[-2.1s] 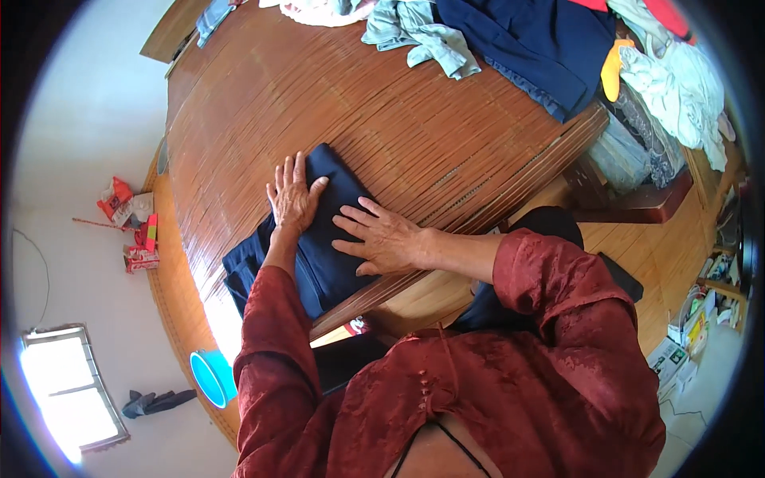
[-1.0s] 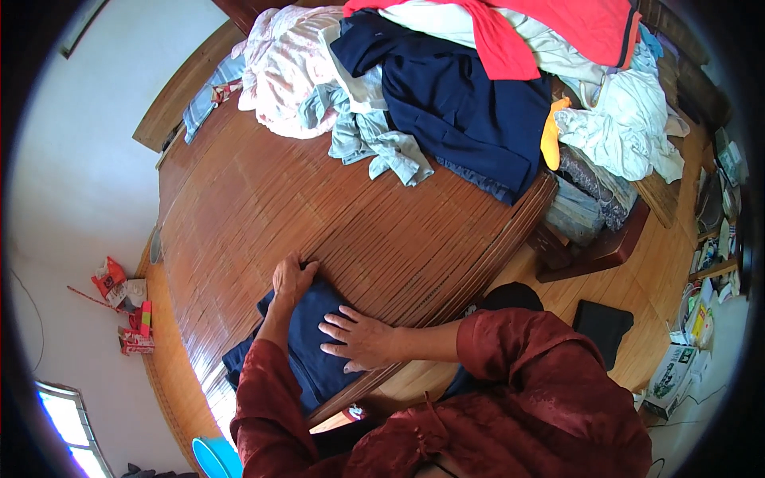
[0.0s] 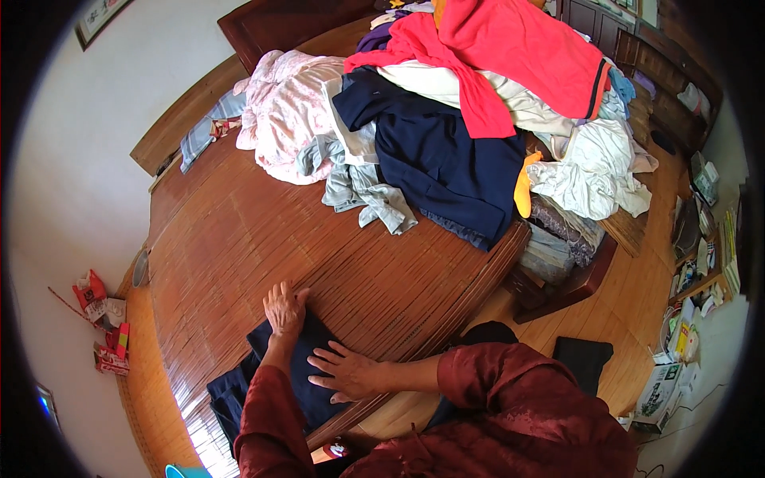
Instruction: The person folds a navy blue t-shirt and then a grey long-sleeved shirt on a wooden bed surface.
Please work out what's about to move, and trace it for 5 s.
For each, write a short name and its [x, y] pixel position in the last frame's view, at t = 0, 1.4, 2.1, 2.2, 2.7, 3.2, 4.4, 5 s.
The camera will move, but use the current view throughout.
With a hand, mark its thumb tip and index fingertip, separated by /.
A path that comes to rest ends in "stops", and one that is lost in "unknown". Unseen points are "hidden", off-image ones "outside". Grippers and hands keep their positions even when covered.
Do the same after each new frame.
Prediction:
right hand: [334, 401]/[313, 378] [332, 397]/[311, 373] [335, 398]/[314, 375] [334, 396]/[314, 374] [329, 394]/[310, 371] [328, 393]/[309, 373] [323, 389]/[311, 369] [290, 367]/[284, 349]

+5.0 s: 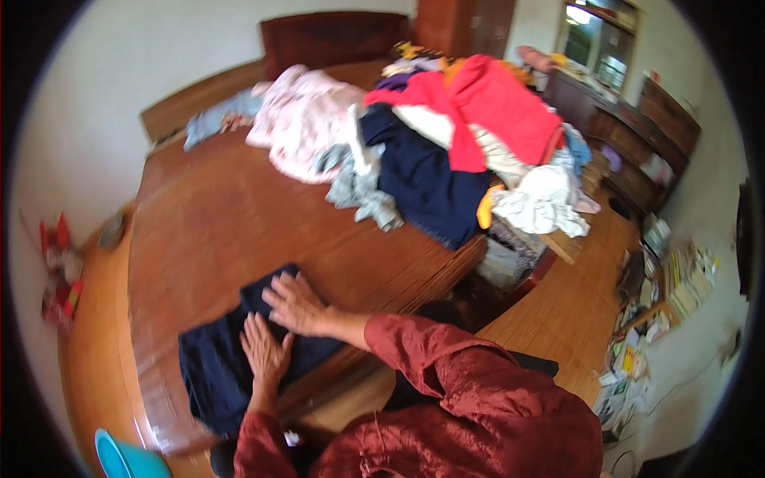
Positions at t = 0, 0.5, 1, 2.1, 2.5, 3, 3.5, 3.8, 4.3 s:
navy blue t-shirt: [249, 349] [249, 349] [249, 349] [265, 329] [274, 332] [323, 309] [299, 331] [284, 326] [281, 329]
left hand: [291, 334]/[258, 313] [303, 334]/[264, 316] [250, 363]/[217, 342] unknown
right hand: [279, 317]/[277, 299] [290, 308]/[284, 285] unknown

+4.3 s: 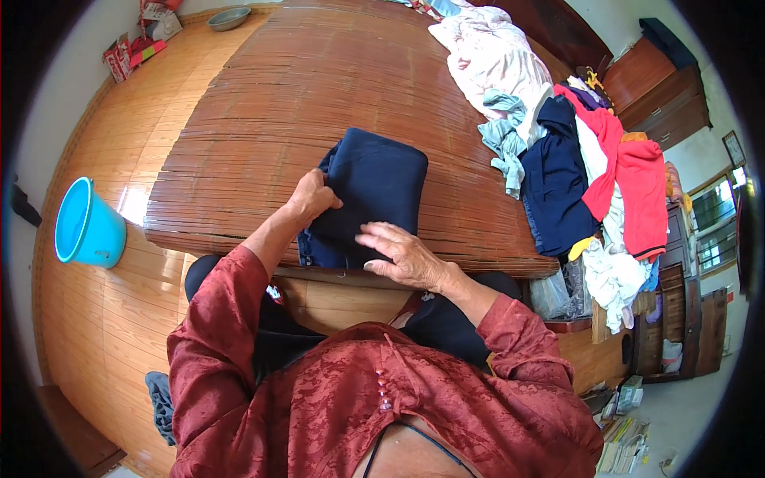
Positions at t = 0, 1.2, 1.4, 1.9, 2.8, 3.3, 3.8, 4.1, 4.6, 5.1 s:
navy blue t-shirt: [368, 196] [363, 201] [363, 201] [363, 201] [364, 204] [383, 209] [344, 108] [359, 172] [356, 180] [349, 181]
left hand: [344, 199]/[334, 178] [383, 239]/[369, 183] [382, 238]/[370, 183] [374, 229]/[364, 178] [340, 183]/[328, 184] [357, 187]/[352, 185] [353, 112]/[353, 85] [362, 220]/[382, 190] [356, 167]/[354, 137] [366, 179]/[358, 145]
right hand: [373, 264]/[367, 237] [349, 143]/[356, 124] [357, 135]/[364, 121] [375, 179]/[380, 155] [408, 184]/[402, 185] [415, 178]/[403, 178] [431, 168]/[423, 170] [441, 168]/[437, 166] [359, 148]/[369, 127] [364, 167]/[382, 143]

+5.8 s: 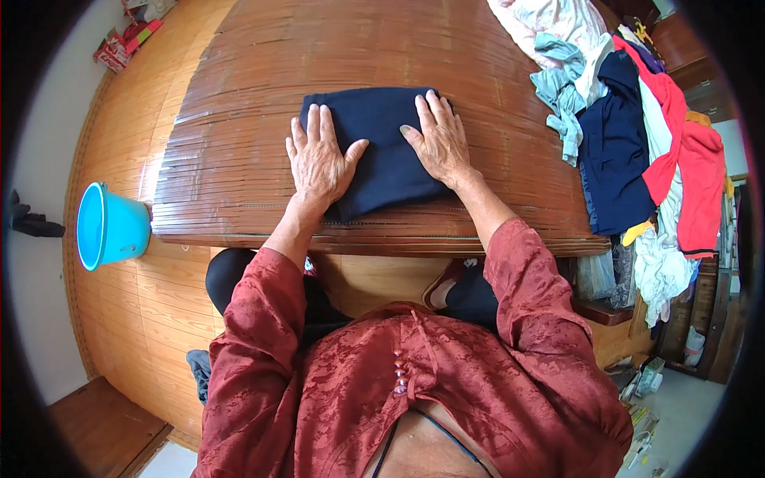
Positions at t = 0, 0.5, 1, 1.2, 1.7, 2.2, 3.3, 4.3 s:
navy blue t-shirt: [375, 151] [375, 151] [375, 151] [372, 145] [381, 143] [367, 143] [368, 140] [367, 134]

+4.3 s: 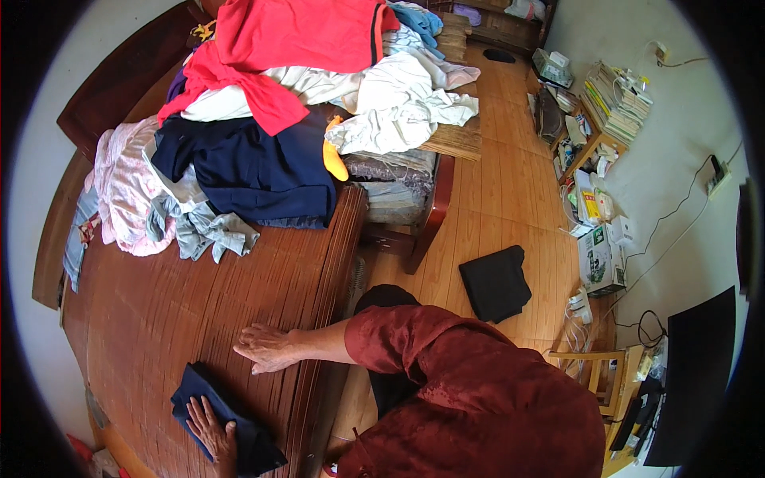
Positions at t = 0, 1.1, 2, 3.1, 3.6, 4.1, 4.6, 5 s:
navy blue t-shirt: [225, 424] [212, 412] [209, 397] [222, 407] [228, 402] [231, 396] [253, 400] [253, 399]
left hand: [233, 418]/[201, 399] [218, 410]/[192, 398] [212, 389]/[185, 388] [221, 373]/[188, 370] [212, 398]/[184, 394] [213, 396]/[190, 402] [242, 407]/[204, 391] [252, 401]/[216, 385]
right hand: [257, 374]/[242, 347] [261, 375]/[247, 351] [257, 372]/[251, 357] [260, 363]/[238, 342] [256, 366]/[236, 348] [248, 345]/[245, 342] [242, 329]/[232, 314] [240, 335]/[230, 319]

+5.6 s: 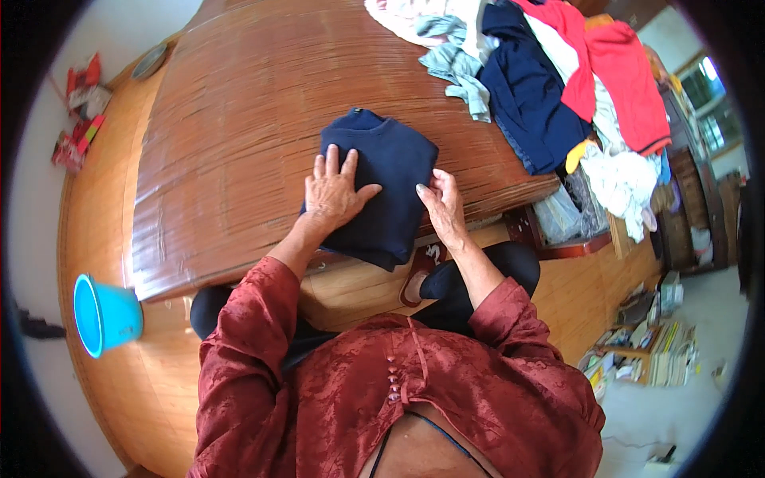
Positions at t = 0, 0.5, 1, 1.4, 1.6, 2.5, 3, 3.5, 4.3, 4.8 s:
navy blue t-shirt: [373, 189] [370, 198] [383, 235] [379, 245] [378, 251] [439, 240] [532, 274] [519, 348] [511, 336] [510, 339]
left hand: [376, 188]/[351, 150] [330, 228]/[309, 199] [351, 271]/[345, 257] [344, 268]/[352, 255] [343, 277]/[352, 251] [412, 285]/[436, 248] [453, 248]/[475, 218] [398, 200]/[395, 169] stops
right hand: [420, 187]/[435, 169] [420, 218]/[429, 197] [432, 254]/[415, 238] [425, 269]/[409, 247] [420, 277]/[405, 252] [451, 238]/[421, 244] [552, 289]/[534, 270] [535, 350]/[534, 348] [514, 346]/[509, 345] [514, 353]/[509, 353]

